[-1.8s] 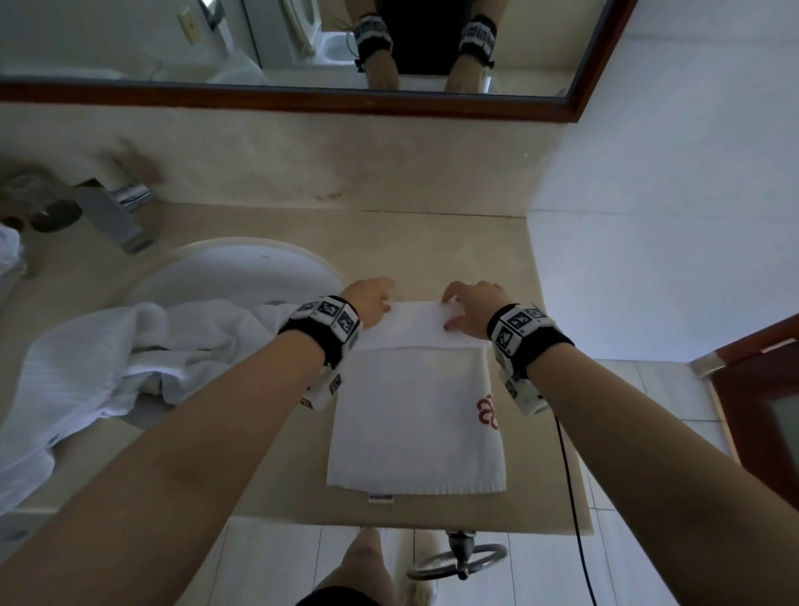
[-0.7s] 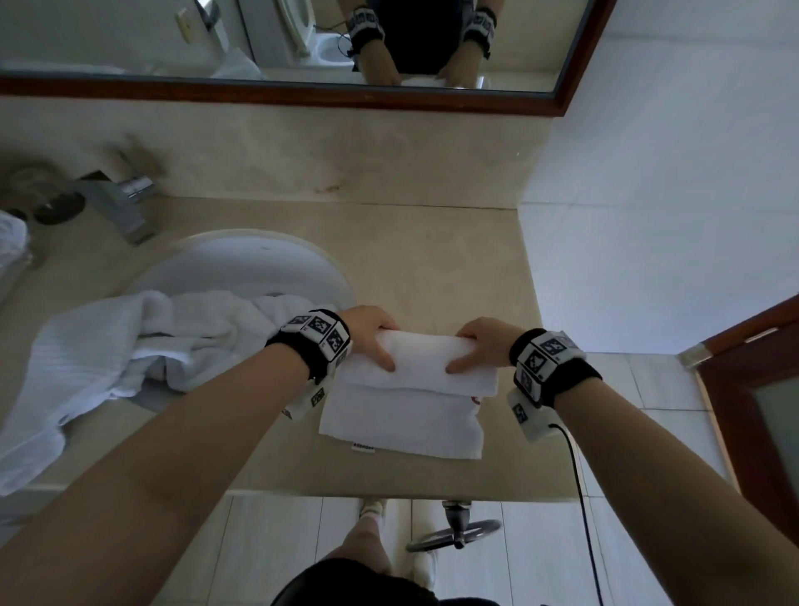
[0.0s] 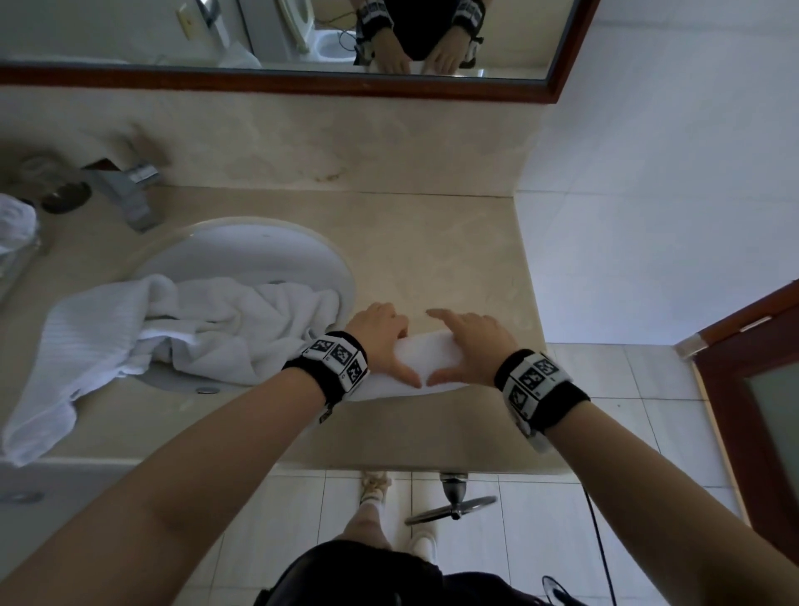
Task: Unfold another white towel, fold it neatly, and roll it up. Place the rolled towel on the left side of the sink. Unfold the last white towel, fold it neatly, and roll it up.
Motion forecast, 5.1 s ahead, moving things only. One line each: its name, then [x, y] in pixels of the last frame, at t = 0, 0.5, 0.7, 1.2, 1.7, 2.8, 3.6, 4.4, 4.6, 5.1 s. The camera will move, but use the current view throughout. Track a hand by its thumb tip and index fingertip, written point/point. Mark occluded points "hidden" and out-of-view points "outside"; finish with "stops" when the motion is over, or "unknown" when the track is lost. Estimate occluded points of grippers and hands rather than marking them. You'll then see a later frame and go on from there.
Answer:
white towel with red logo: [423, 359] [424, 381] [423, 381] [417, 382] [365, 326] [3, 289] [15, 291] [26, 292] [17, 289] outside
white textured towel: [175, 331] [175, 331] [175, 331] [175, 331] [175, 331] [175, 331] [175, 331] [175, 331] [175, 331] [120, 331]
left hand: [421, 385]/[401, 343] [424, 402]/[411, 353] [423, 400]/[411, 351] [434, 400]/[421, 376] [370, 321]/[342, 328] outside outside outside outside [65, 313]/[56, 321]
right hand: [425, 381]/[430, 323] [422, 401]/[424, 345] [419, 400]/[422, 344] [429, 421]/[429, 364] [368, 319]/[400, 317] outside outside outside outside [100, 318]/[167, 296]

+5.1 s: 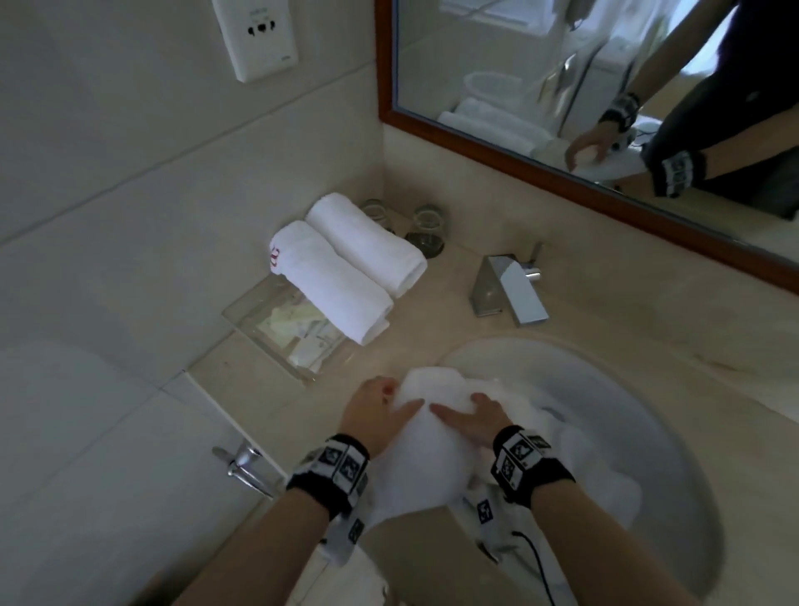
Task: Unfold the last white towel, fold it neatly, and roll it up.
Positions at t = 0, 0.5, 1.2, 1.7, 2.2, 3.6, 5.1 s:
white textured towel: [456, 444] [552, 498] outside outside outside outside outside
left hand: [425, 401]/[401, 390] [588, 525]/[517, 429] outside outside outside outside/[782, 517] [698, 499]/[666, 479]
right hand: [433, 406]/[475, 395] [630, 448]/[624, 444] outside outside outside outside outside

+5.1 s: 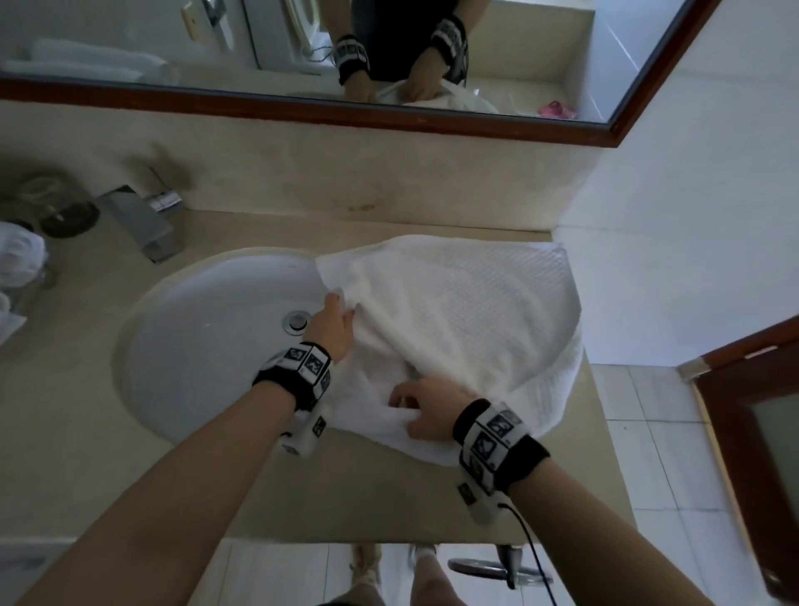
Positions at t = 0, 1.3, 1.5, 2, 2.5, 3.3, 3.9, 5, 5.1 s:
white textured towel: [452, 340] [453, 393] [461, 426] [470, 422] [463, 417] [468, 370] [464, 366] [432, 355] [424, 357]
left hand: [351, 308]/[338, 308] [429, 515]/[394, 493] [489, 518]/[464, 550] [414, 521]/[391, 432] [456, 391]/[430, 330] [482, 369]/[482, 293] [472, 327]/[440, 271] [417, 298]/[404, 258] [381, 286]/[374, 261]
right hand: [410, 427]/[392, 406] [437, 439]/[421, 400] [445, 440]/[419, 412] [531, 529]/[521, 410] [511, 386]/[507, 354] [503, 325]/[536, 304] [575, 310]/[606, 310] [422, 249]/[422, 235] [390, 277]/[389, 274]

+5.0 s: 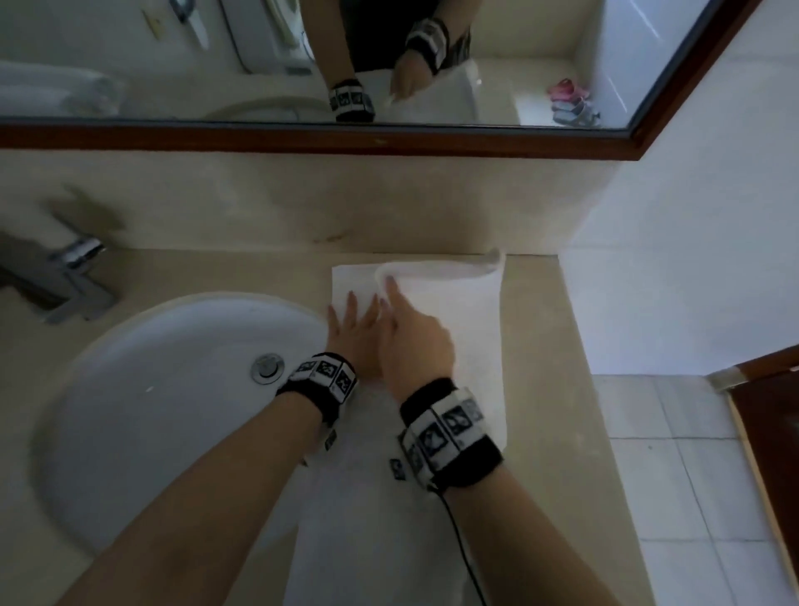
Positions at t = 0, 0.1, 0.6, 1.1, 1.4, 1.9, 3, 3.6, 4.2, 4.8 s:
white textured towel: [406, 431] [400, 426] [393, 424] [389, 449] [389, 471] [396, 495] [398, 530] [396, 541] [392, 542] [394, 550]
left hand: [391, 350]/[377, 300] [348, 337]/[341, 304] [352, 302]/[341, 316] [357, 352]/[317, 316] [354, 383]/[330, 341] [398, 451]/[356, 423] [382, 592]/[369, 562] [326, 573]/[302, 558] [307, 599]/[300, 596] outside
right hand: [384, 308]/[388, 284] [352, 335]/[354, 326] [329, 371]/[337, 357] [361, 409]/[359, 405] [374, 456]/[379, 434] [384, 507]/[392, 491] [436, 508]/[466, 466] [466, 557]/[489, 569] [450, 596]/[491, 583] [461, 592]/[489, 588]

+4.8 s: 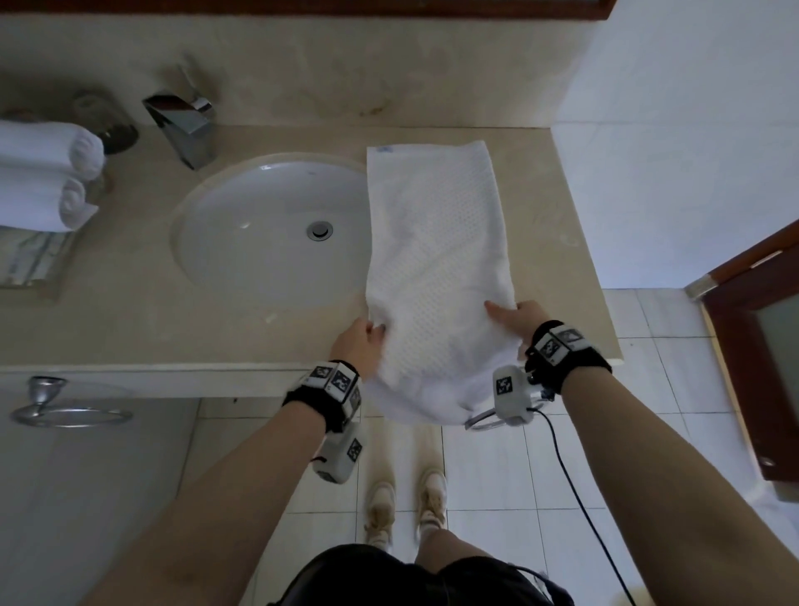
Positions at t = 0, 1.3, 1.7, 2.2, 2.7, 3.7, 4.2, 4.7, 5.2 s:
white textured towel: [437, 285] [439, 275] [437, 265] [438, 252] [438, 245] [440, 250] [439, 256] [440, 248] [440, 247]
left hand: [378, 323]/[369, 336] [445, 256]/[429, 224] [429, 186]/[427, 163] [398, 159]/[401, 150] [411, 175]/[401, 171] [405, 179]/[407, 169] [409, 181]/[411, 168] [421, 173]/[413, 164] [422, 176]/[420, 162]
right hand: [483, 305]/[501, 321] [455, 239]/[477, 212] [454, 177]/[476, 159] [470, 154]/[470, 147] [467, 170]/[467, 162] [464, 171]/[465, 159] [465, 179]/[467, 166] [459, 167]/[459, 154] [468, 174]/[473, 160]

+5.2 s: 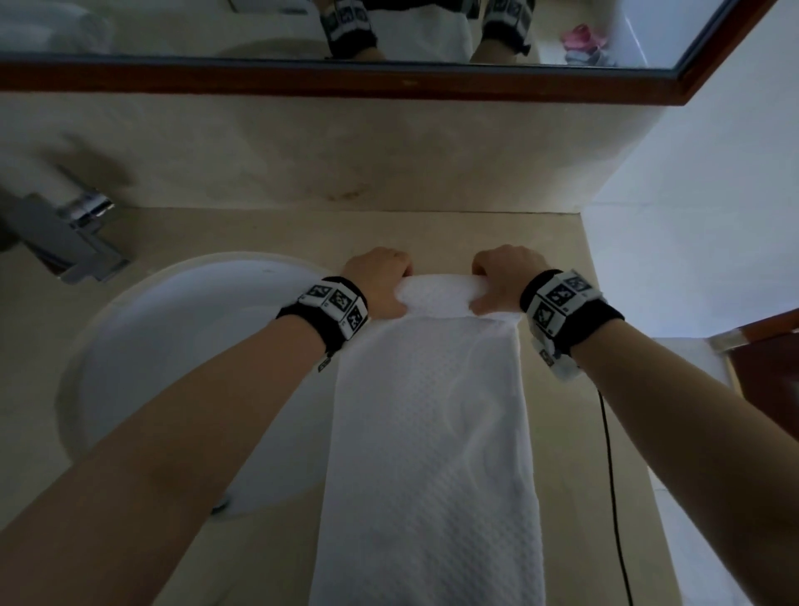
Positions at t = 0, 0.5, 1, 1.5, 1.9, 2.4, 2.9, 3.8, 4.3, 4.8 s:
white textured towel: [431, 406] [433, 414] [440, 411] [439, 426] [443, 400] [433, 395] [438, 400] [446, 407] [444, 405] [458, 416]
left hand: [408, 302]/[406, 277] [408, 314]/[406, 272] [417, 322]/[410, 283] [414, 362]/[408, 310] [442, 339]/[403, 303] [540, 551]/[520, 466] [513, 559]/[509, 544] [430, 298]/[424, 252] [401, 368]/[410, 307] [418, 416]/[403, 360]
right hand: [471, 303]/[478, 277] [475, 316]/[474, 277] [469, 308]/[484, 279] [467, 354]/[472, 305] [443, 334]/[479, 300] [458, 349]/[459, 291] [459, 349]/[459, 292] [458, 342]/[469, 293] [474, 378]/[481, 313] [497, 411]/[502, 334]

